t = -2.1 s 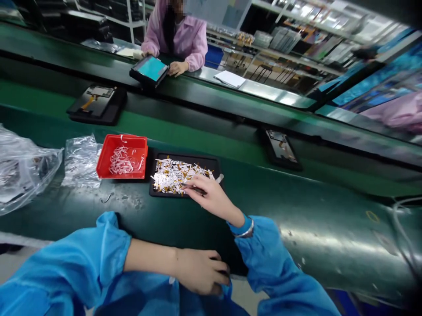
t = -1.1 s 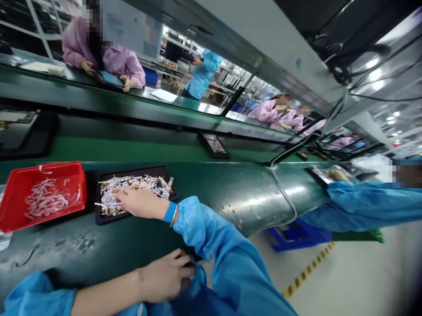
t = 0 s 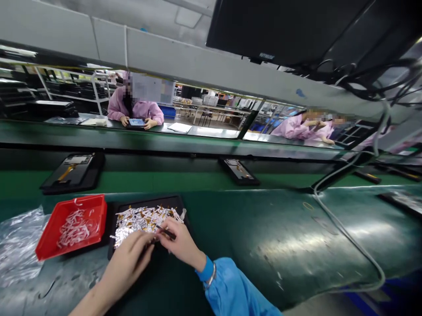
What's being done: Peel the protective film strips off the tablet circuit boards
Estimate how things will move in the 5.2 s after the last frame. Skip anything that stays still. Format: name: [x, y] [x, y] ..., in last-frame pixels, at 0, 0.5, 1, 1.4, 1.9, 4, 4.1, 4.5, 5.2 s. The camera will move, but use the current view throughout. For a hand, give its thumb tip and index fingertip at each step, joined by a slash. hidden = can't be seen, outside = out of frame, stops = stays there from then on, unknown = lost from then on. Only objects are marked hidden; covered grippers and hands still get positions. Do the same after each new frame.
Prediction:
opened tablet on black foam pad: [73, 172] [73, 172] [73, 172] [73, 172] [73, 172] hidden [127, 181] outside [116, 288]
metal tweezers: [166, 233] [163, 242] [164, 241] [163, 241] [170, 237] [191, 216] [201, 210] [197, 219] hidden
white flex strip with amber tab: [156, 234] [151, 243] [154, 242] [150, 244] [160, 237] hidden [188, 206] [183, 220] [151, 268]
left hand: [152, 248]/[159, 241] [146, 246]/[149, 252] [145, 241]/[147, 251] [140, 241]/[138, 252] [73, 218]/[70, 227] unknown
right hand: [157, 235]/[159, 237] [151, 244]/[152, 247] [148, 248]/[150, 249] [155, 241]/[150, 246] [160, 237]/[157, 238] [181, 214]/[178, 213] [191, 207]/[190, 207] [186, 221]/[185, 220] [151, 265]/[143, 272]

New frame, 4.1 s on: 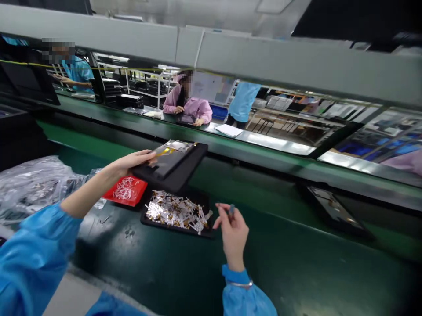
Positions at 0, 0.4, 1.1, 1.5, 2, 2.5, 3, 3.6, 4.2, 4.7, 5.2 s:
opened tablet on black foam pad: [170, 162] [138, 268] [146, 243] [143, 237] [147, 241] [152, 241] [152, 247] [152, 250] [155, 253] [149, 266] [143, 270]
metal tweezers: [231, 213] [224, 220] hidden hidden hidden [189, 222] [187, 224] [187, 225] [191, 225] outside outside
white flex strip with amber tab: [217, 205] [208, 215] [170, 241] [168, 242] [167, 240] [170, 238] [170, 240] stops
left hand: [153, 159]/[152, 159] [129, 248]/[134, 239] [147, 233]/[157, 229] [148, 234]/[159, 228] [152, 237]/[163, 235] [155, 239]/[168, 238] [159, 245]/[170, 242] [162, 249]/[170, 247] [162, 253]/[168, 252] [170, 299]/[165, 282] [172, 293]/[167, 283]
right hand: [221, 207]/[219, 206] [212, 217]/[211, 216] [171, 239]/[164, 241] [172, 239]/[165, 241] [173, 241]/[167, 242] [185, 226]/[180, 229] [175, 229]/[184, 224] [175, 228]/[183, 225] [183, 223]/[188, 227] [188, 309]/[192, 308] [179, 310]/[179, 306]

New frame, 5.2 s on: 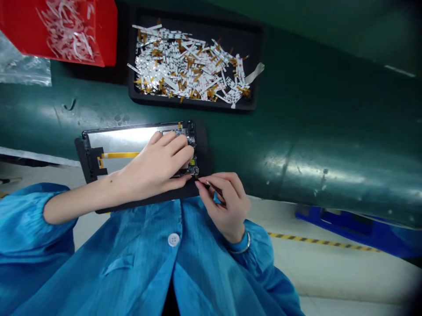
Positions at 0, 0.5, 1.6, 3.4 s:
metal tweezers: [216, 192] [206, 196] [206, 194] [210, 178]
left hand: [189, 172]/[181, 166] [173, 166]/[175, 163] [169, 177]/[178, 171] unknown
right hand: [199, 184]/[200, 182] [192, 184]/[189, 184] [190, 180]/[189, 179] [191, 175]/[198, 174]

